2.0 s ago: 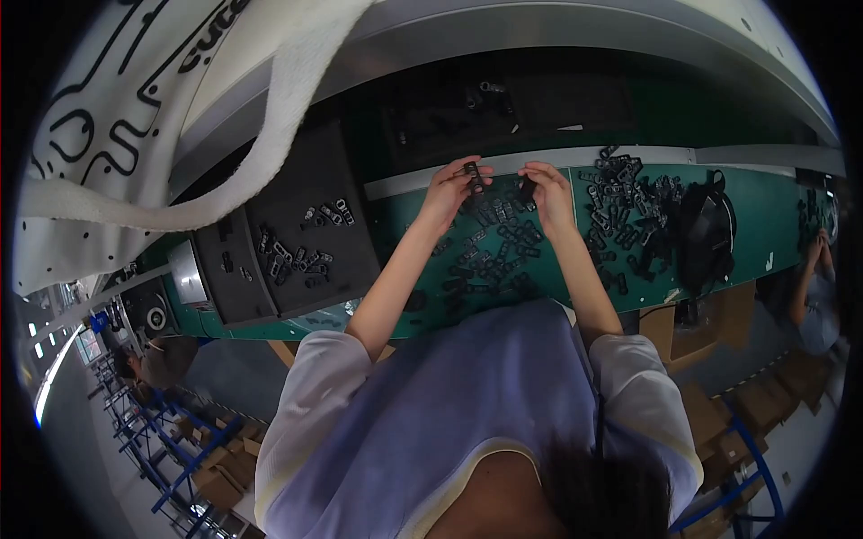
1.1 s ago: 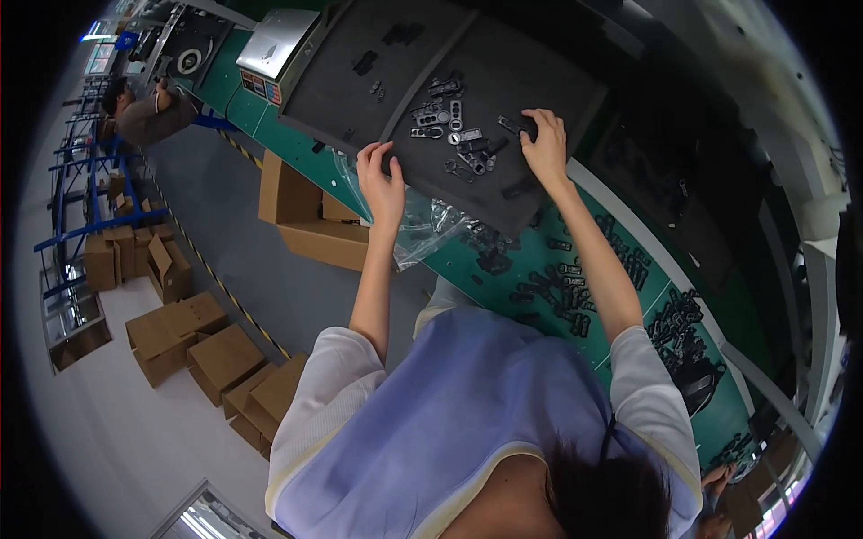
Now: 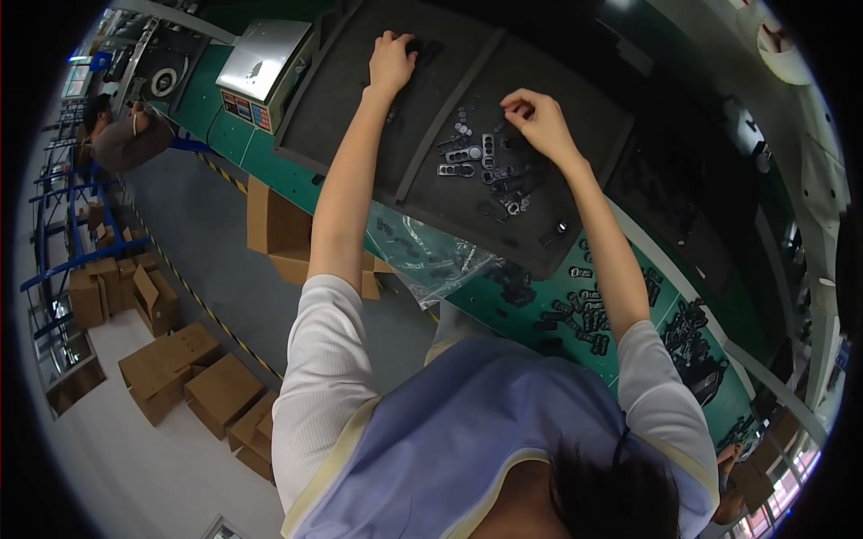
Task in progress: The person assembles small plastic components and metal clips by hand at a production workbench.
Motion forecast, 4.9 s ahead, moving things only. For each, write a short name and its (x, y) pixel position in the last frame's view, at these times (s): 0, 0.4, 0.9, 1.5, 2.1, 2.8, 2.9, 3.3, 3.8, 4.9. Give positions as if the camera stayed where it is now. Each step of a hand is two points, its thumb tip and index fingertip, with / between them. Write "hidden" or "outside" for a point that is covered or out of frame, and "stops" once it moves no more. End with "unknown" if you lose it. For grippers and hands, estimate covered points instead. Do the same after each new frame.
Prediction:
black plastic housing: hidden hidden (460, 144) (439, 128) (582, 222) (647, 156) (648, 149) hidden hidden hidden
black plastic housing: hidden (537, 177) (523, 164) (528, 172) (603, 237) (671, 182) (680, 181) hidden hidden hidden
left hand: (409, 51)/(407, 34) (369, 77)/(366, 64) (464, 141)/(458, 126) (444, 124)/(443, 112) (591, 224)/(598, 213) (642, 161)/(648, 150) (642, 155)/(652, 142) (668, 164)/(697, 133) (556, 345)/(565, 334) (461, 337)/(460, 333)
right hand: (507, 119)/(504, 106) (535, 176)/(531, 161) (527, 174)/(522, 157) (540, 170)/(537, 165) (610, 225)/(599, 221) (664, 182)/(672, 178) (672, 182)/(682, 170) (748, 268)/(758, 256) (640, 364)/(647, 352) (572, 403)/(569, 389)

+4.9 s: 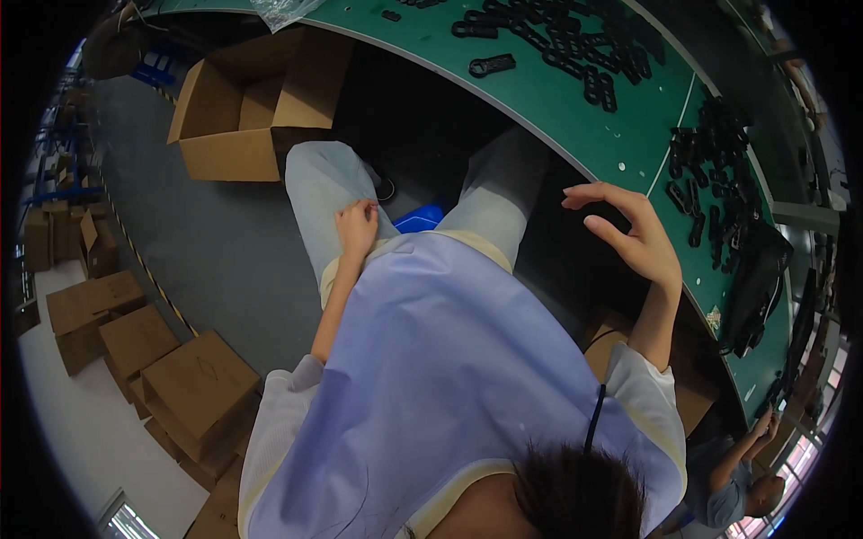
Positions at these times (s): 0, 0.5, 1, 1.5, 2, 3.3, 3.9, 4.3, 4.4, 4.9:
left hand: (374, 209)/(374, 206) (385, 213)/(383, 208) (340, 127)/(344, 130) (314, 105)/(313, 114) (429, 123)/(415, 117) (414, 251)/(414, 244) (482, 187)/(485, 179) (459, 172)/(480, 156) (192, 112)/(266, 85) unknown
right hand: (584, 224)/(569, 195) (469, 242)/(460, 223) (408, 205)/(404, 194) (507, 224)/(505, 217) (465, 190)/(463, 184) (435, 379)/(433, 381) (571, 362)/(568, 359) (635, 174)/(647, 152) (541, 117)/(542, 80) (488, 31)/(493, 13)

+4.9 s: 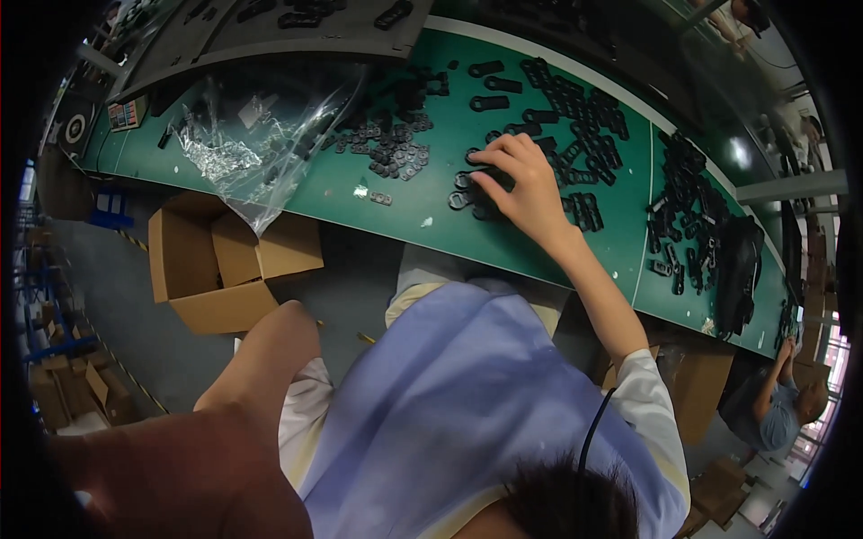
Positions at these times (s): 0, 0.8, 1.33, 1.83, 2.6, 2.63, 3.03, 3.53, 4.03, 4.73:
black plastic housing with ring end: (499, 234) (499, 234) (559, 228) (540, 246) (534, 243) (533, 244) (561, 251) (542, 224) stops
black plastic housing with ring end: hidden hidden hidden hidden hidden hidden (474, 220) (486, 216) (502, 211) (509, 185)
bunch of black plastic housings: hidden hidden hidden (481, 188) (481, 188) (481, 188) (481, 188) (481, 188) (481, 188) (506, 192)
small metal clip: hidden hidden hidden hidden hidden hidden hidden (424, 153) (520, 206) (529, 201)
left hand: outside/(261, 530) (354, 175)/(362, 154) (539, 239)/(552, 224) (526, 252)/(536, 236) (520, 255)/(532, 239) (519, 257)/(532, 241) (520, 258)/(535, 244) (516, 260)/(528, 244) (506, 229)/(514, 206) (495, 195)/(504, 184)
right hand: (475, 183)/(475, 162) (520, 155)/(522, 151) (568, 239)/(573, 234) (565, 244)/(572, 239) (541, 255)/(547, 247) (541, 255)/(547, 248) (553, 258)/(555, 249) (433, 158)/(420, 155) (517, 223)/(524, 214) (531, 216)/(537, 200)

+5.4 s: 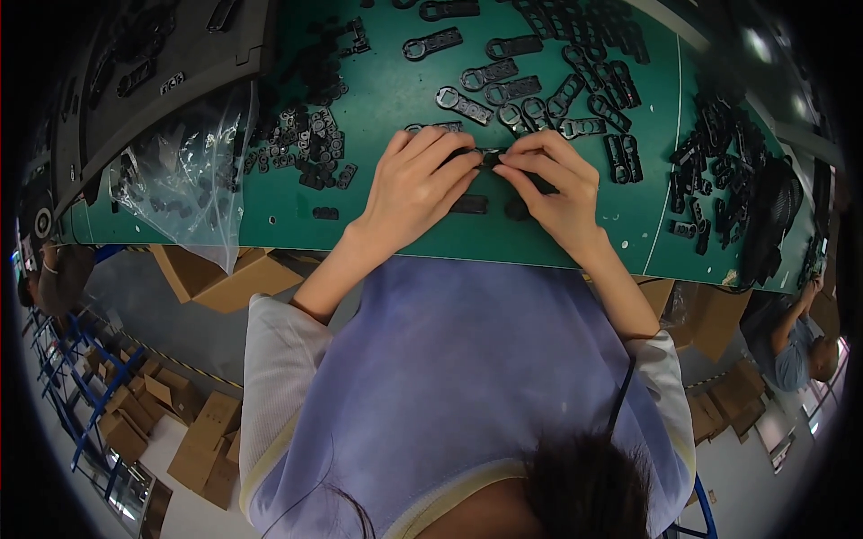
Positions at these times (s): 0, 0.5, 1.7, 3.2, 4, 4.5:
bunch of black plastic housings: (472, 156) (480, 156) (422, 139) (457, 135) (485, 108) outside
left hand: (466, 174)/(473, 158) (462, 178)/(484, 158) (464, 191)/(402, 138) (462, 161)/(431, 107) (482, 136)/(459, 69) outside
right hand: (498, 168)/(503, 158) (499, 169)/(503, 155) (450, 140)/(422, 113) (487, 143)/(485, 107) (525, 132)/(501, 62) outside

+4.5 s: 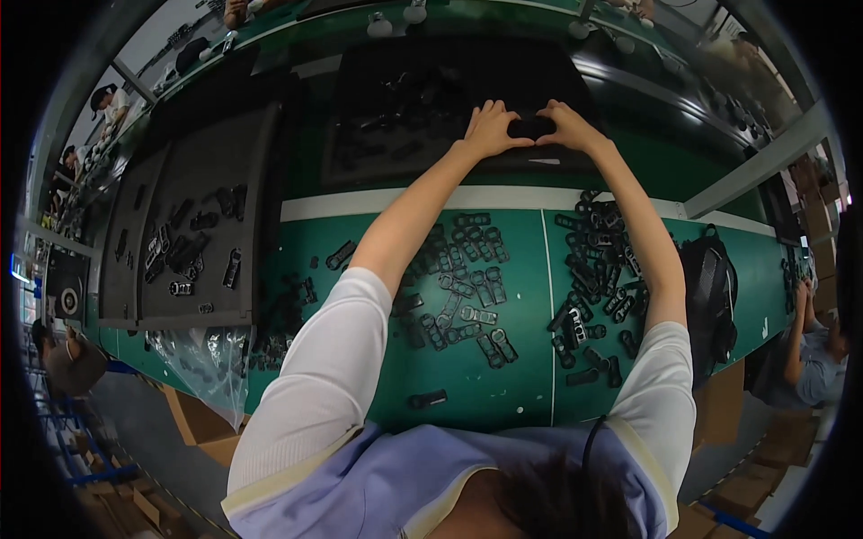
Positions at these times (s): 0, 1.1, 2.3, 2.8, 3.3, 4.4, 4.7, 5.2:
black plastic housing with ring end: (427, 399) (427, 399) (427, 399) (427, 399) (427, 399) (427, 399) (427, 399) (505, 245)
bunch of black plastic housings: (531, 128) (495, 137) hidden hidden hidden hidden hidden hidden
small bunch of black plastic housings: hidden (387, 289) (491, 119) hidden hidden hidden hidden hidden
left hand: (531, 148)/(515, 120) (360, 295)/(350, 259) (355, 299)/(344, 263) (360, 305)/(362, 286) (310, 311)/(308, 295) (314, 321)/(313, 305) (379, 382)/(380, 368) (389, 378)/(387, 355)
right hand: (541, 141)/(536, 109) (404, 302)/(392, 286) (489, 125)/(487, 111) (382, 263)/(374, 255) (370, 294)/(370, 283) (502, 82)/(512, 79) (486, 249)/(487, 236) (506, 251)/(504, 238)

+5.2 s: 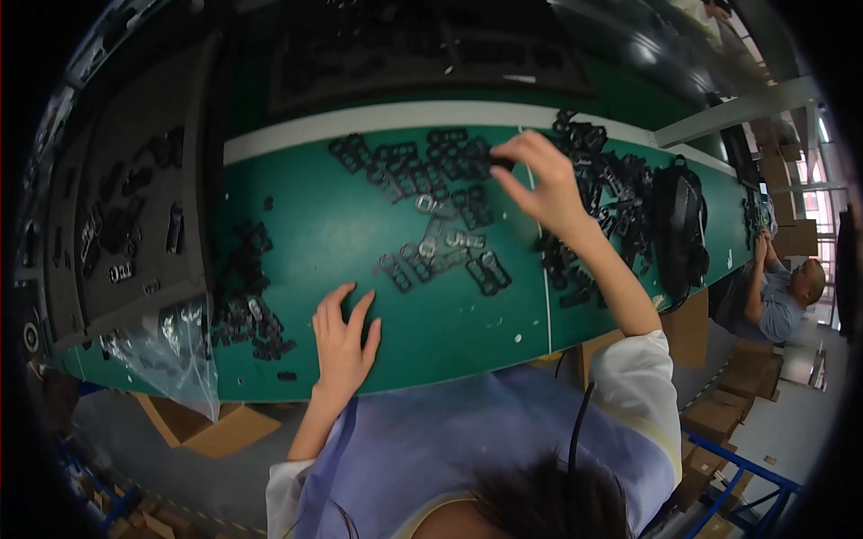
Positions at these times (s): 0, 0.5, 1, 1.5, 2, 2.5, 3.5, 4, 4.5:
clear plastic zip bag: (164, 353) (164, 353) (164, 353) (164, 353) (146, 353) (161, 331) (173, 366) (190, 321) (177, 350)
black plastic housing with ring end: (502, 162) (550, 26) hidden hidden hidden hidden hidden hidden hidden
handful of small metal clips: hidden hidden hidden hidden hidden (137, 301) (130, 286) (126, 278) (158, 344)
left hand: (373, 322)/(369, 295) (396, 280)/(409, 256) (418, 238)/(428, 221) (357, 296)/(353, 274) (195, 352)/(180, 345) (190, 345)/(176, 338) (125, 388)/(127, 381) (128, 372)/(129, 368) (102, 345)/(101, 342)
right hand: (499, 169)/(499, 154) (539, 26)/(546, 19) (440, 177)/(431, 138) (357, 186)/(336, 146) (222, 337)/(196, 332) (135, 305)/(122, 285) (143, 296)/(134, 272) (121, 293)/(112, 275) (161, 339)/(159, 323)

